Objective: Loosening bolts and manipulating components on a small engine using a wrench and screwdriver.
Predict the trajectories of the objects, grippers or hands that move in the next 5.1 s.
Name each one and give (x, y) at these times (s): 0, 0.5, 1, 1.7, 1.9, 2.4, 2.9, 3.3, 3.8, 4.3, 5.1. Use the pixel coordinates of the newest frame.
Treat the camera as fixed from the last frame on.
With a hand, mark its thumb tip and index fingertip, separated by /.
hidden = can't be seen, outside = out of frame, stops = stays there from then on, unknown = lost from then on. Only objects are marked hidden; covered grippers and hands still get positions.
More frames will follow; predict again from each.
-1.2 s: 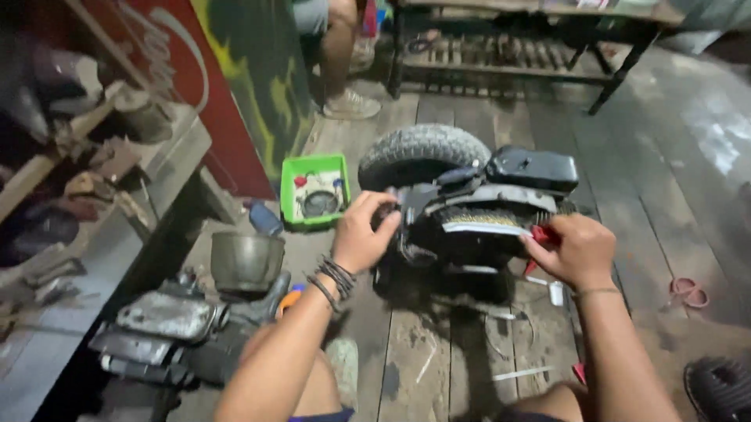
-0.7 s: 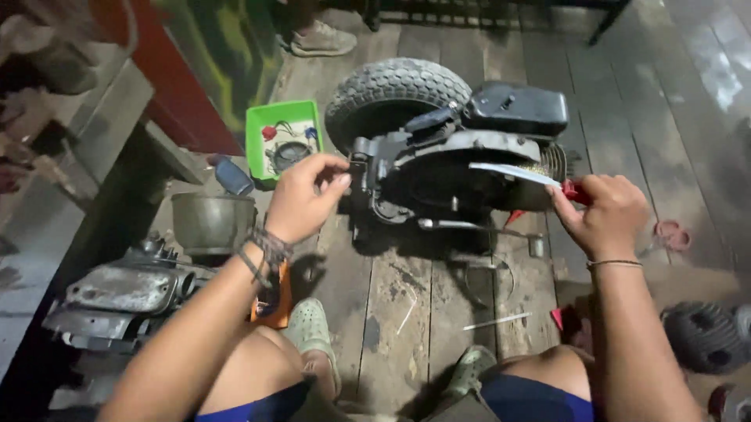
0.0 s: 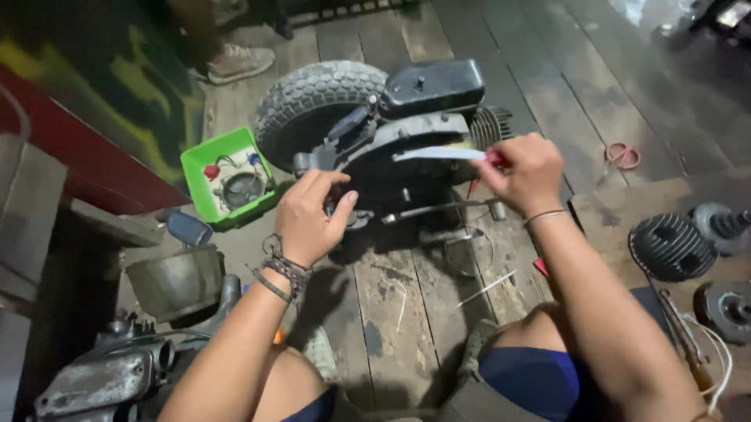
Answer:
wire brush with red and white handle: (462, 154) (454, 159) (428, 163) (427, 163) (448, 154) (451, 155) (427, 158) (420, 164) (408, 169) (457, 152) (454, 152)
left hand: (355, 192)/(349, 182) (325, 178)/(319, 167) (366, 187)/(359, 177) (332, 169)/(329, 162) (331, 173)/(325, 165) (311, 166)/(307, 160) (306, 152)/(304, 148) (319, 150)/(315, 146) (321, 164)/(312, 158) (310, 156)/(298, 166) (315, 146)/(307, 158)
right hand: (476, 158)/(492, 157) (466, 164)/(487, 167) (442, 165)/(467, 169) (432, 168)/(469, 173) (457, 157)/(490, 157) (461, 160)/(493, 163) (430, 161)/(470, 169) (418, 170)/(462, 171) (411, 174)/(455, 175) (469, 158)/(505, 160) (470, 158)/(506, 160)

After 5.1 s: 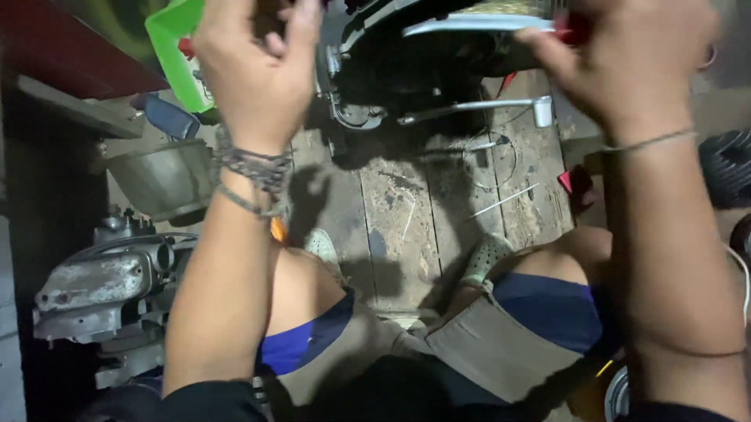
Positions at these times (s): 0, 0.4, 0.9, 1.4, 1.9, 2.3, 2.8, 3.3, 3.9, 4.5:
wire brush with red and white handle: (502, 22) (518, 17) (509, 22) (445, 40) (431, 45) (452, 33) (529, 15) (506, 13) (495, 14) (450, 36)
left hand: outside/(296, 15) (293, 3)/(274, 17) (252, 3)/outside (339, 4)/(333, 1) outside outside (309, 4)/(305, 14) outside/(265, 31) (304, 16)/(295, 14) (325, 32)/(318, 24)
right hand: (523, 33)/(574, 36) (535, 28)/(596, 32) (510, 32)/(570, 35) (436, 50)/(504, 58) (430, 53)/(500, 66) (456, 42)/(519, 50) (537, 24)/(607, 36) (511, 22)/(576, 29) (505, 26)/(576, 43) (451, 43)/(508, 51)

